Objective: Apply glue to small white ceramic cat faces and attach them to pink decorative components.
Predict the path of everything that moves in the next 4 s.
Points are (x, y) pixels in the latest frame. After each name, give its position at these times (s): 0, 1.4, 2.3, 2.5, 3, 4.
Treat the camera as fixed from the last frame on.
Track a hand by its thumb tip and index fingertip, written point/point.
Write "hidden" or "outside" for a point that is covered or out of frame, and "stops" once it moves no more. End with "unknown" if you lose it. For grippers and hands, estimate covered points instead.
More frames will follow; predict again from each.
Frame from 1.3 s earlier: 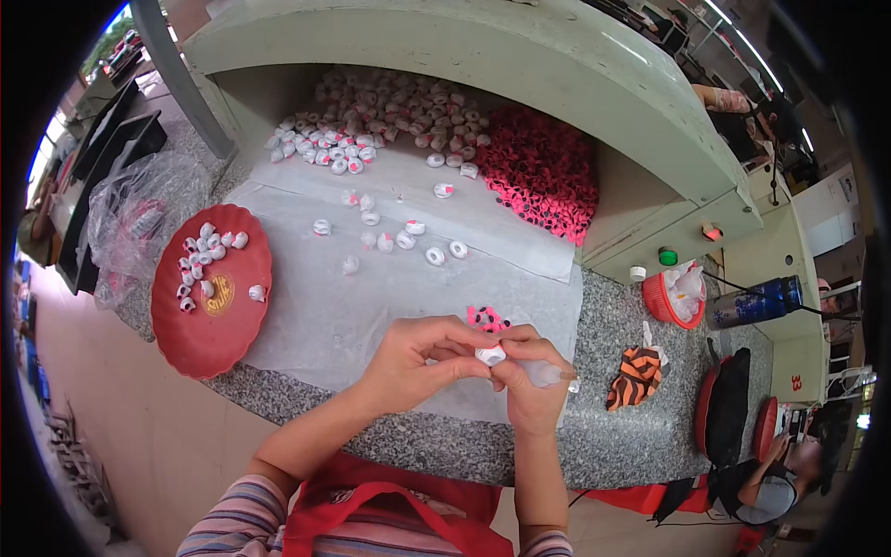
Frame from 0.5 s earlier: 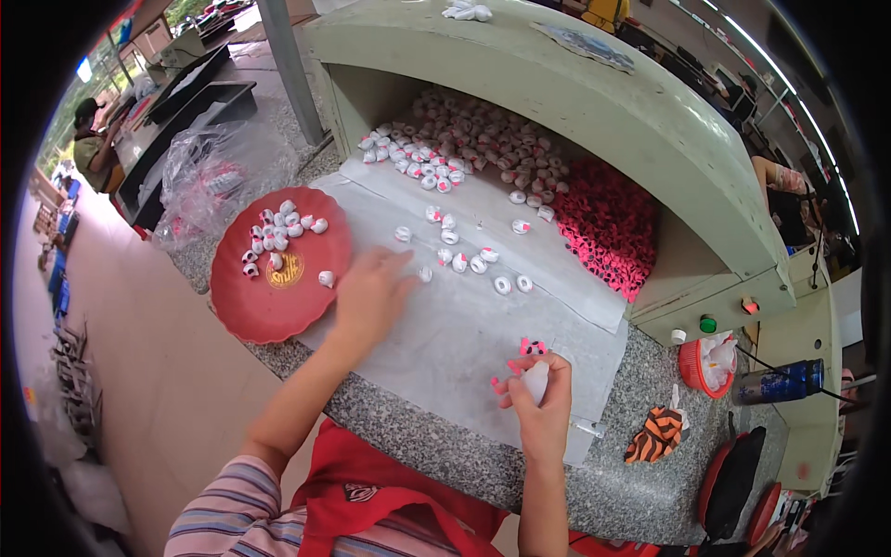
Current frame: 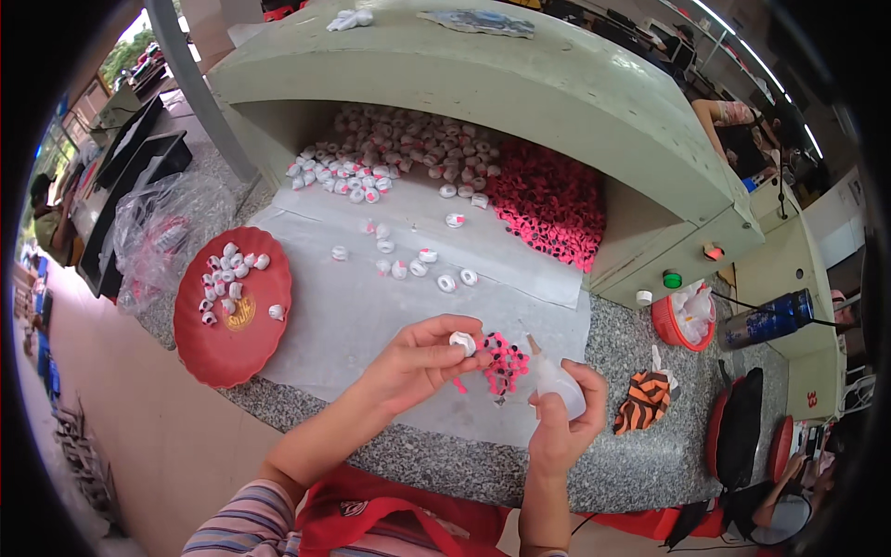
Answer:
translucent glue squeeze bottle: (555, 384) (520, 428) (521, 429) (524, 433) stops
white ceramic cat face: (462, 343) (469, 355) stops
left hand: (457, 351)/(476, 321) (465, 367)/(465, 341) (470, 369)/(469, 341) stops
right hand: (544, 393)/(566, 369) (504, 417)/(521, 402) (506, 415)/(521, 401) (509, 419)/(524, 404) stops

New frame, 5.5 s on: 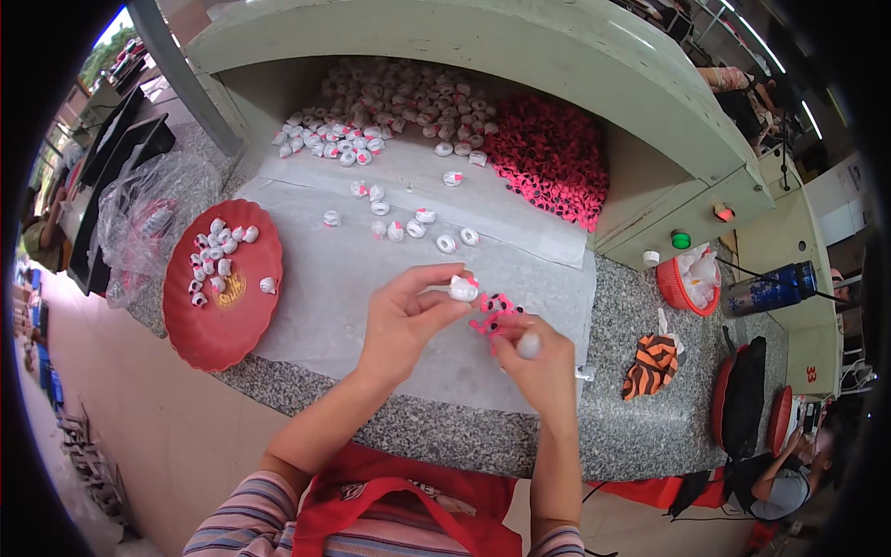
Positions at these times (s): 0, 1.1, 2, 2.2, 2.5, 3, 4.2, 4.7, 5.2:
translucent glue squeeze bottle: (528, 345) (544, 358) (529, 362) (533, 364) (548, 362) (576, 352) (564, 400) (556, 373) (563, 340)
white ceramic cat face: (464, 287) (495, 326) (492, 324) (494, 329) (497, 341) (496, 334) (515, 369) (503, 356) (244, 241)
small pink and black component: hidden (500, 321) (491, 328) (494, 333) (499, 333) (496, 330) (518, 360) (504, 348) hidden
left hand: (460, 304)/(456, 267) (485, 340)/(498, 312) (473, 322)/(487, 304) (473, 323)/(484, 302) (485, 351)/(489, 318) (474, 332)/(486, 321) (501, 379)/(504, 355) (497, 368)/(500, 344) (280, 252)/(269, 232)
right hand: (501, 336)/(504, 323) (502, 342)/(510, 327) (492, 340)/(512, 321) (487, 348)/(508, 330) (497, 352)/(513, 337) (561, 341)/(576, 329) (515, 391)/(529, 361) (510, 366)/(516, 347) (522, 337)/(538, 315)

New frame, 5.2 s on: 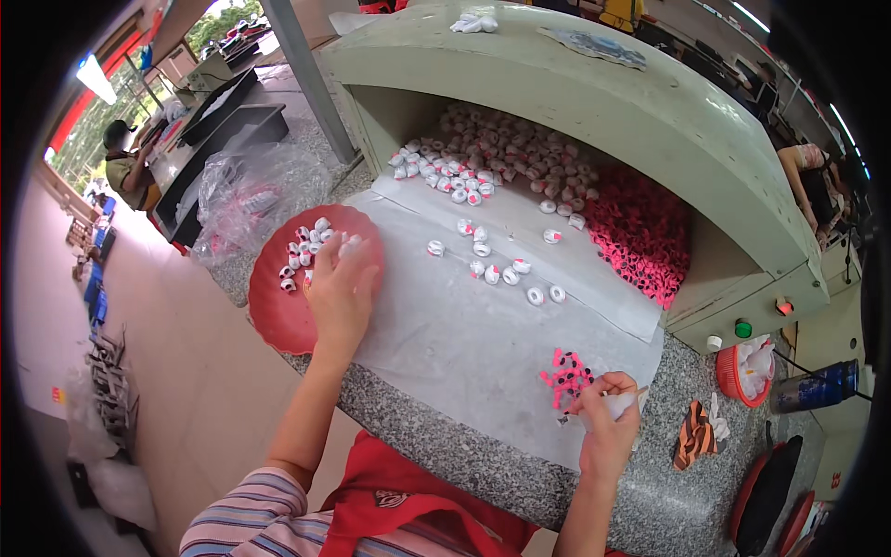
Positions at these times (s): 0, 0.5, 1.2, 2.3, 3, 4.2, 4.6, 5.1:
translucent glue squeeze bottle: (617, 405) (606, 389) (593, 449) (592, 450) (593, 451) (641, 418) (582, 412) (618, 423)
white ceramic cat face: (434, 248) (502, 299) (553, 366) (553, 368) (553, 367) (547, 356) (540, 337) (558, 368)
left hand: (380, 265)/(375, 244) (500, 309)/(513, 289) (547, 385)/(555, 348) (546, 383)/(555, 352) (543, 385)/(552, 351) (539, 376)/(548, 340) (531, 352)/(535, 317) (550, 383)/(560, 352)
right hand: (582, 395)/(600, 378) (594, 397)/(609, 374) (579, 445)/(598, 426) (579, 441)/(594, 425) (581, 444)/(597, 428) (633, 414)/(632, 402) (571, 410)/(580, 400) (583, 402)/(591, 396)

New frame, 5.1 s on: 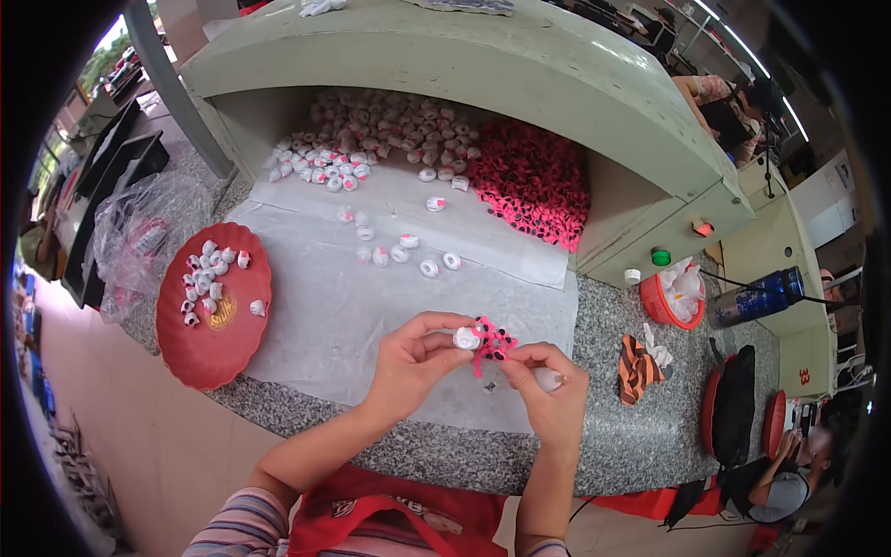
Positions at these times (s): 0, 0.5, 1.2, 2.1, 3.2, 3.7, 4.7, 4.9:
translucent glue squeeze bottle: (548, 377) (530, 380) (527, 388) (529, 387) (538, 390) (533, 391) (531, 388) (527, 386)
white ceramic cat face: (466, 337) (486, 354) (480, 360) (484, 360) (488, 381) (485, 381) (479, 359) (478, 355)
left hand: (464, 354)/(465, 320) (471, 370)/(483, 343) (467, 370)/(478, 343) (465, 372)/(483, 343) (474, 391)/(480, 364) (472, 393)/(478, 366) (463, 373)/(480, 341) (461, 369)/(474, 333)
right hand: (505, 364)/(511, 356) (489, 369)/(501, 352) (486, 374)/(495, 357) (486, 373)/(497, 360) (485, 392)/(497, 370) (483, 391)/(495, 369) (485, 374)/(490, 344) (483, 371)/(492, 342)

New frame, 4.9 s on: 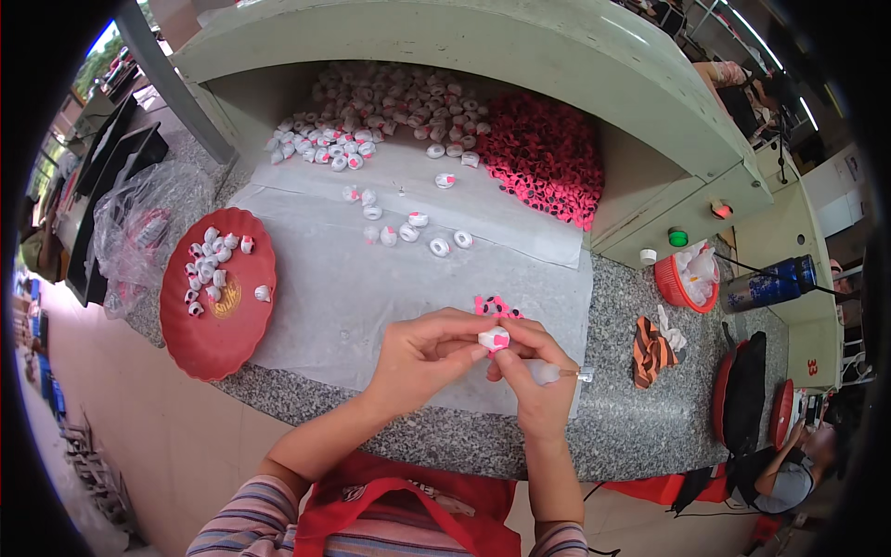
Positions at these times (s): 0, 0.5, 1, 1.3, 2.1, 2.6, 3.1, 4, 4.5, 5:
translucent glue squeeze bottle: (543, 370) (549, 363) (539, 357) (530, 354) (534, 347) (572, 405) (541, 407) stops
white ceramic cat face: (494, 338) (501, 352) (496, 338) (484, 339) (242, 258) stops
white ceramic cat face: (372, 234) (372, 234) (372, 234) (372, 234) (405, 249) (473, 317) (475, 323) stops
small pink and black component: (500, 341) (501, 344) hidden hidden (243, 255) stops
left hand: (476, 352)/(489, 315) (484, 365)/(492, 341) (488, 354)/(493, 324) (474, 351)/(479, 330) (396, 252)/(401, 226) (471, 337)/(476, 289) (469, 340)/(474, 301) stops
right hand: (498, 355)/(507, 324) (501, 364)/(509, 336) (504, 344)/(507, 317) (492, 342)/(495, 325) (511, 348)/(541, 314) (555, 409)/(582, 380) (520, 407)/(539, 382) (517, 397)/(537, 376) (521, 401)/(539, 378) (522, 403)/(541, 380)

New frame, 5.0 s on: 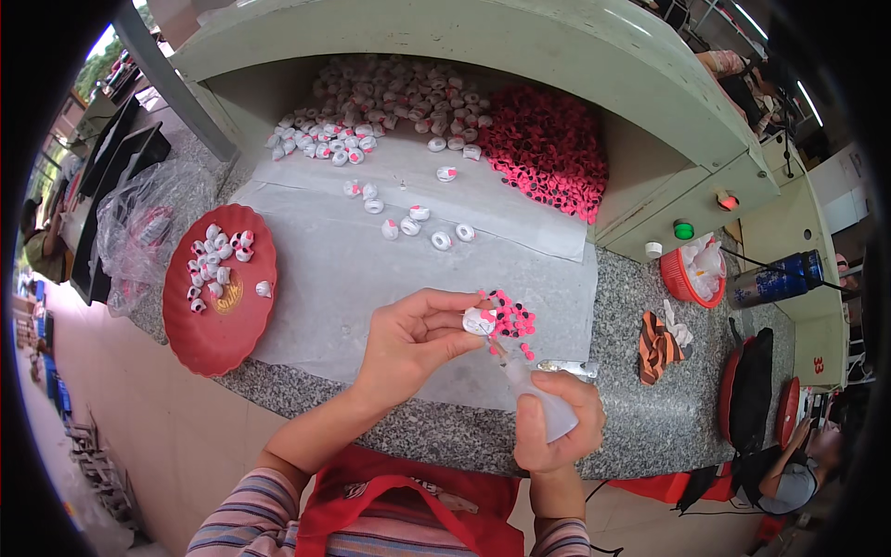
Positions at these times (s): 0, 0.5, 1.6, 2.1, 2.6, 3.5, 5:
translucent glue squeeze bottle: (546, 407) (547, 407) (531, 347) (554, 360) (550, 365) (534, 365) (552, 376)
white ceramic cat face: (479, 320) (475, 317) (455, 287) (492, 331) (496, 336) (488, 331) (502, 357)
left hand: (474, 340)/(477, 298) (471, 334)/(474, 293) (455, 305)/(451, 266) (489, 347)/(498, 309) (485, 345)/(501, 317) (479, 334)/(491, 311) (488, 371)/(497, 342)
right hand: (523, 399)/(543, 376) (524, 397)/(539, 376) (506, 342)/(515, 331) (505, 341)/(516, 337) (502, 351)/(511, 324) (491, 347)/(503, 325) (493, 370)/(511, 348)

